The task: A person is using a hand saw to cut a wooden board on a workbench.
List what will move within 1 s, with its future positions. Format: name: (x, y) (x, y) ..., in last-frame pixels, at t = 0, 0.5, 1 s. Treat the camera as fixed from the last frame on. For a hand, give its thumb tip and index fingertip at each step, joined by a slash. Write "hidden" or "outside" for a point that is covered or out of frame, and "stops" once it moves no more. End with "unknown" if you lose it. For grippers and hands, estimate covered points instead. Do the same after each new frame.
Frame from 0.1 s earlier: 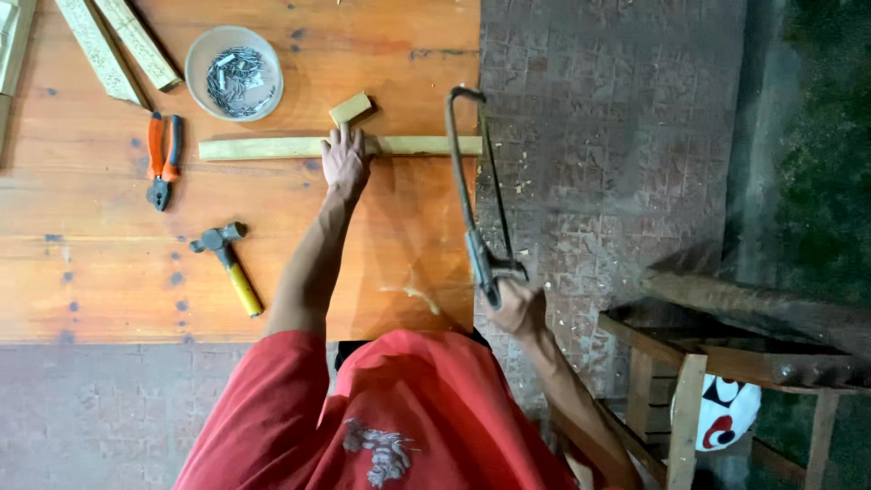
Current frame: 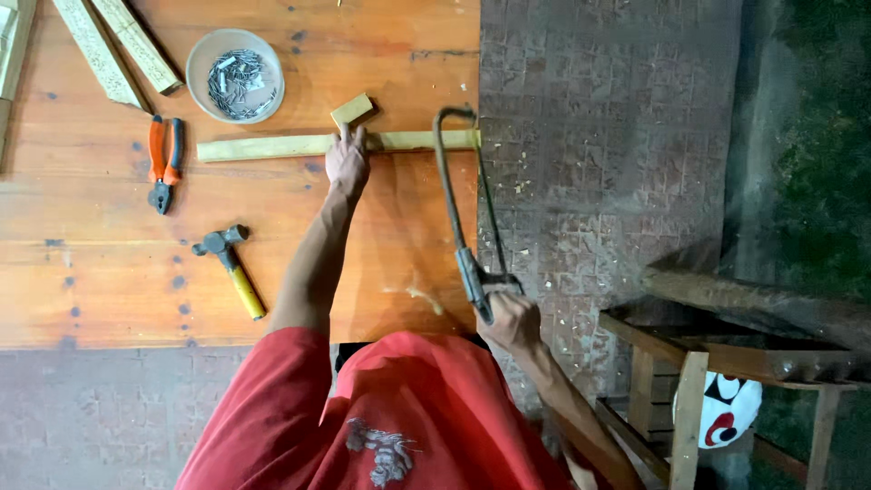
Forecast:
metal hacksaw: (472, 215) (442, 245) (435, 225)
long wooden board: (339, 144) (339, 123) (342, 128)
left hand: (369, 155)/(359, 134) (374, 141)/(368, 120) (384, 240)/(372, 226)
right hand: (481, 300)/(491, 307) (438, 332)/(452, 337) (416, 327)/(423, 307)

